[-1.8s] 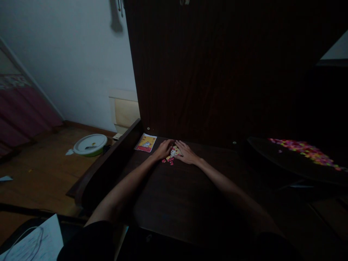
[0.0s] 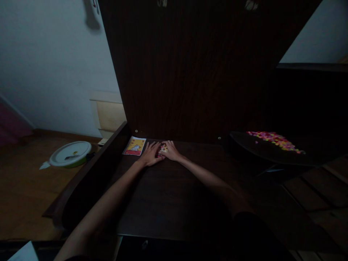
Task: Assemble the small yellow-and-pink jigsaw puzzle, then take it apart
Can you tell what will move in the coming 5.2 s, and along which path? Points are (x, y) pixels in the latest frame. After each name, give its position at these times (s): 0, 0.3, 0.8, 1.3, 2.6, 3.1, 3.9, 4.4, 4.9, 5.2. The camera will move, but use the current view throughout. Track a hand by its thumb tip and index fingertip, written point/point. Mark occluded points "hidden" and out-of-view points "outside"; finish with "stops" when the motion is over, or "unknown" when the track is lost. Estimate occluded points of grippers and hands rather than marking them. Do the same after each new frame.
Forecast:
left hand: (163, 157)/(162, 144) (164, 156)/(162, 145) (159, 153)/(158, 141) (161, 153)/(159, 141) (156, 155)/(158, 148) (156, 147)/(156, 145) (153, 161)/(151, 145) (161, 152)/(160, 142) (154, 146)/(156, 141) (151, 147)/(152, 143)
right hand: (159, 153)/(159, 145) (161, 150)/(160, 148) (161, 143)/(159, 142) (163, 143)/(159, 143) (153, 160)/(152, 149) (154, 153)/(154, 149) (161, 161)/(160, 141) (156, 160)/(155, 138) (168, 139)/(163, 137) (169, 153)/(166, 145)

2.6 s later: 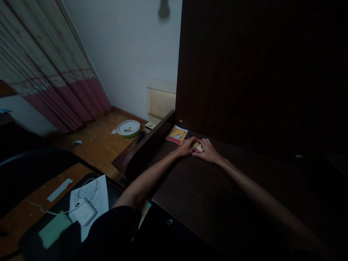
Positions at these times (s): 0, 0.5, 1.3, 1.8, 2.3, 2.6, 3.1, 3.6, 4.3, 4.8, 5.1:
left hand: (196, 149)/(200, 143) (198, 141)/(198, 138) (192, 153)/(193, 137) (202, 147)/(203, 137) (197, 139)/(199, 135) (192, 139)/(193, 136) (209, 157)/(204, 137) (208, 149)/(205, 137) (207, 151)/(207, 137) (205, 146)/(208, 136) (202, 135)/(203, 133)
right hand: (192, 153)/(193, 142) (195, 146)/(195, 142) (200, 156)/(204, 136) (195, 154)/(198, 132) (214, 136)/(208, 132) (211, 151)/(210, 142) (209, 148)/(208, 140) (213, 150)/(210, 141) (205, 145)/(204, 140) (208, 148)/(206, 141) (206, 146)/(204, 138)

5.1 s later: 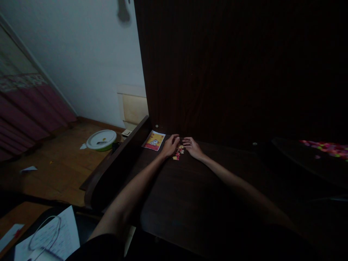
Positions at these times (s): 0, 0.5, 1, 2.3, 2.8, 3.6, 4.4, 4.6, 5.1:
small yellow-and-pink jigsaw puzzle: (179, 151) (178, 152) (180, 148) (176, 148) (175, 149) (174, 149) (171, 149) (171, 150) (175, 149)
left hand: (179, 138)/(180, 135) (180, 163)/(180, 143) (176, 150)/(181, 141) (166, 134)/(169, 131) (171, 151)/(171, 149) (169, 147)/(171, 148) (166, 150)/(168, 145) (162, 147)/(166, 141) (165, 153)/(166, 146)
right hand: (185, 147)/(182, 140) (183, 154)/(180, 144) (180, 151)/(178, 141) (185, 152)/(179, 141) (173, 157)/(174, 140) (171, 151)/(170, 141) (168, 156)/(168, 141) (168, 157)/(168, 140) (183, 155)/(181, 141)

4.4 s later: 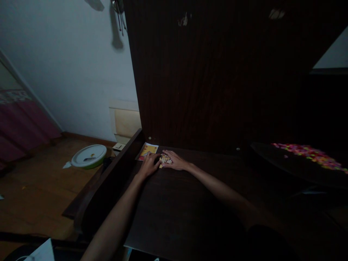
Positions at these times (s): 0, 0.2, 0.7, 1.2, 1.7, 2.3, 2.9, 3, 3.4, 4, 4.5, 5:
left hand: (160, 161)/(162, 156) (156, 159)/(160, 152) (159, 165)/(160, 157) (160, 162)/(161, 152) (159, 159)/(160, 151) (171, 166)/(174, 155) (188, 199)/(192, 181) stops
right hand: (162, 167)/(161, 152) (162, 168)/(162, 151) (177, 164)/(174, 151) (179, 162)/(175, 152) (179, 162)/(177, 151) (212, 177)/(207, 160) (202, 203)/(197, 182) stops

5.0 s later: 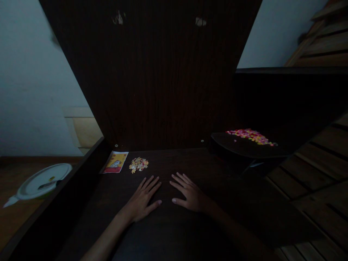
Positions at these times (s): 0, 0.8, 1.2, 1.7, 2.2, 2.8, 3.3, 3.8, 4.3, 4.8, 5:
small yellow-and-pink jigsaw puzzle: (139, 165) (139, 165) (139, 165) (139, 163) hidden hidden (150, 169) (167, 183) (174, 194) (168, 193) (167, 193)
left hand: (161, 203)/(163, 184) (161, 203)/(163, 183) (161, 203)/(164, 183) (151, 169)/(151, 161) (147, 159)/(143, 154) (147, 160)/(143, 156) (155, 166)/(153, 161) (172, 184)/(171, 173) (179, 197)/(179, 183) (157, 171)/(165, 166) (157, 179)/(161, 175)

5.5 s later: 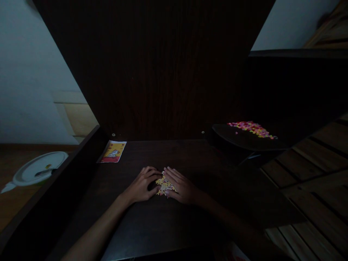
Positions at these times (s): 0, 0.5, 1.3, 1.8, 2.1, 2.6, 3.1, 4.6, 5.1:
left hand: (160, 188)/(164, 179) (158, 182)/(162, 176) (164, 184)/(168, 176) (165, 184)/(169, 176) (165, 184)/(169, 176) (165, 184)/(169, 176) (165, 183)/(169, 173) (153, 179)/(162, 171) (157, 187)/(160, 183)
right hand: (165, 193)/(161, 174) (171, 182)/(165, 172) (170, 182)/(165, 174) (169, 183)/(165, 178) (169, 184)/(164, 178) (169, 183)/(164, 175) (168, 181)/(164, 174) (168, 187)/(163, 172) (168, 193)/(162, 176)

